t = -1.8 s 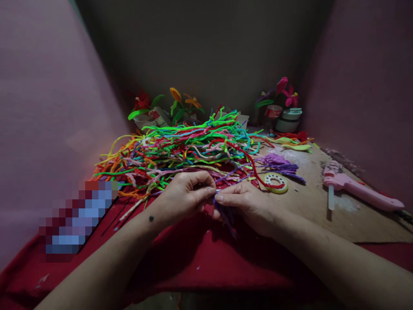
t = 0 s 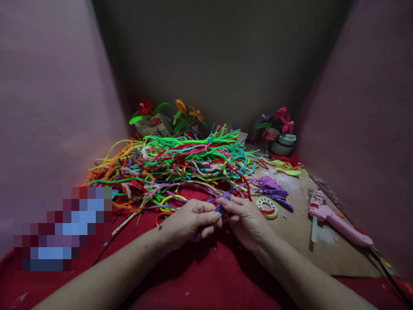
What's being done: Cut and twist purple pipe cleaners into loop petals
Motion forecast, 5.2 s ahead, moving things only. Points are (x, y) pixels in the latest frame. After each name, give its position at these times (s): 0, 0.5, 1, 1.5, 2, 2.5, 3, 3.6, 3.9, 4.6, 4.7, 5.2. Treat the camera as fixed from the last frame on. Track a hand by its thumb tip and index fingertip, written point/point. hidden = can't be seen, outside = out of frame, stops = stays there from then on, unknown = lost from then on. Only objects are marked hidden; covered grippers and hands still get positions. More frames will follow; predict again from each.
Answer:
purple pipe cleaner loop petal: (220, 205) (222, 203) (222, 203) (222, 208) (225, 208) (225, 214) (222, 218) (223, 220) (227, 234) (230, 239) (231, 239) (228, 213)
left hand: (221, 214)/(220, 228) (221, 216)/(219, 230) (221, 211)/(219, 224) (215, 204)/(220, 206) (218, 213)/(222, 210) (210, 216)/(226, 214) (208, 221)/(223, 221) (217, 235)/(220, 234) (221, 238)/(220, 242) (221, 229)/(221, 227) (223, 229)/(221, 225) (226, 226)/(226, 226)
right hand: (222, 201)/(219, 203) (218, 209)/(214, 208) (224, 200)/(221, 202) (227, 199)/(225, 202) (226, 201)/(226, 202) (220, 210)/(219, 212) (216, 218)/(226, 227) (218, 224)/(224, 230) (220, 225)/(223, 231) (219, 227)/(223, 233) (219, 226)/(223, 233) (227, 210)/(225, 212)

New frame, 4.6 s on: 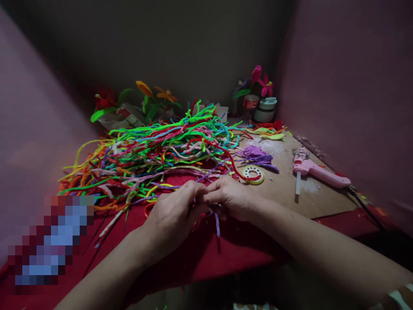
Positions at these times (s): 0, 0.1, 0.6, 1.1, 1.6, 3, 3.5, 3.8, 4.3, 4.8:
purple pipe cleaner loop petal: (215, 211) (215, 211) (208, 188) (209, 188) (207, 185) (206, 188) (204, 189) (203, 185) (198, 180) (196, 178)
left hand: (204, 204)/(204, 203) (206, 204)/(203, 201) (208, 200)/(211, 201) (211, 214)/(205, 225) (201, 192)/(205, 192) (208, 198)/(203, 207) (202, 193)/(202, 201) (201, 194)/(201, 196) (197, 185)/(196, 191) (197, 189)/(194, 190)
right hand: (202, 203)/(207, 208) (202, 203)/(207, 208) (205, 185)/(205, 188) (207, 176)/(207, 182) (207, 175)/(204, 182) (202, 186)/(206, 187) (201, 186)/(203, 183) (201, 186)/(197, 185) (199, 192)/(197, 190) (202, 183)/(204, 183)

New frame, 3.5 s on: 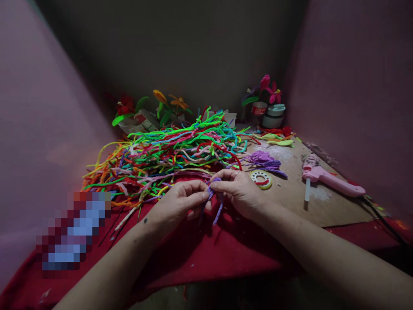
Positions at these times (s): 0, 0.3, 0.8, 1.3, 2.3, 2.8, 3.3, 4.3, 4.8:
purple pipe cleaner loop petal: (214, 189) (213, 186) (208, 181) (207, 178) (205, 179) (208, 184) (213, 188) (212, 180) (210, 190)
left hand: (211, 193)/(211, 201) (210, 194)/(210, 197) (207, 186)/(205, 191) (207, 190)/(203, 190) (207, 189)/(210, 184) (209, 194)/(212, 195) (207, 199)/(210, 203) (209, 190)/(203, 201) (99, 213)/(101, 209)
right hand: (211, 186)/(213, 184) (211, 187)/(207, 185) (209, 192)/(206, 190) (212, 183)/(214, 184) (213, 185)/(210, 194) (209, 184)/(207, 177) (214, 179)/(218, 185) (207, 186)/(208, 191) (206, 193)/(215, 202)

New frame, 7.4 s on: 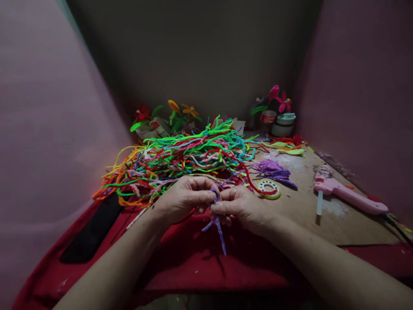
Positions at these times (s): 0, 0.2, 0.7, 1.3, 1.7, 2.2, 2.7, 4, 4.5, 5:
purple pipe cleaner loop petal: (216, 203) (212, 205) (212, 200) (221, 187) (221, 187) (222, 182) (219, 191) (224, 187) stops
left hand: (217, 198)/(217, 196) (216, 195)/(213, 197) (216, 195)/(217, 197) (218, 195)/(216, 198) (209, 197)/(209, 207) (223, 191)/(221, 191) (222, 195)/(220, 200) (220, 205)/(227, 200) (215, 190)/(219, 201) (219, 196)/(218, 203)
right hand: (211, 208)/(216, 217) (209, 211)/(218, 221) (209, 206)/(217, 216) (216, 192)/(225, 202) (217, 192)/(225, 202) (218, 188)/(218, 196) (223, 189)/(215, 196) (221, 191)/(227, 199) (221, 187)/(224, 195) (222, 186)/(224, 195)

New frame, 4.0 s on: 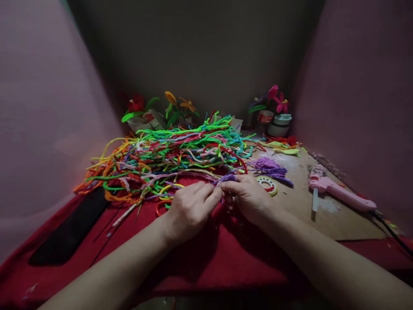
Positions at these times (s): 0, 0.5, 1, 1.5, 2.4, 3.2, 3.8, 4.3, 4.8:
purple pipe cleaner loop petal: (224, 181) (226, 181) (225, 182) (225, 180) (224, 181) (226, 183) (227, 178) (265, 149) (279, 160)
left hand: (219, 200)/(226, 195) (214, 184)/(217, 196) (218, 191)/(217, 198) (216, 191)/(218, 197) (215, 196)/(215, 198) (217, 190)/(215, 206) (202, 193)/(208, 187) (243, 155)/(237, 160) (250, 151)/(245, 152)
right hand: (219, 186)/(226, 194) (221, 180)/(223, 190) (221, 180)/(223, 190) (221, 181)/(224, 189) (219, 188)/(225, 193) (220, 185)/(220, 191) (223, 181)/(227, 187) (214, 189)/(212, 195) (209, 211)/(206, 214)

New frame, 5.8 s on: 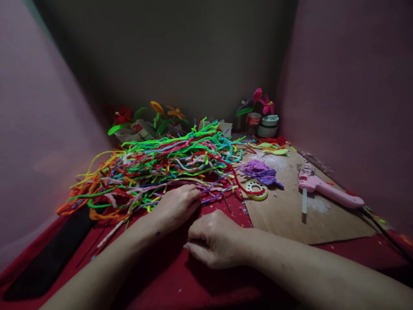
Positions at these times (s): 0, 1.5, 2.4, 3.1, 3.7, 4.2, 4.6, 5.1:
long purple pipe cleaner: (210, 200) (214, 166) (252, 179) (251, 177) (254, 174) stops
scissors with red and yellow handles: (176, 214) (176, 214) (176, 214) (181, 212) (185, 200) stops
left hand: (199, 201)/(199, 207) (170, 178)/(163, 190) (185, 187)/(182, 196) (173, 213)/(172, 213) (171, 207)/(170, 212) (168, 209)/(169, 208) stops
right hand: (189, 248)/(197, 251) (239, 155)/(235, 155) (211, 184)/(211, 189) (217, 176)/(218, 182) (216, 176)/(215, 182) (216, 175)/(213, 185) (217, 177)/(215, 186) (216, 178)/(215, 187)

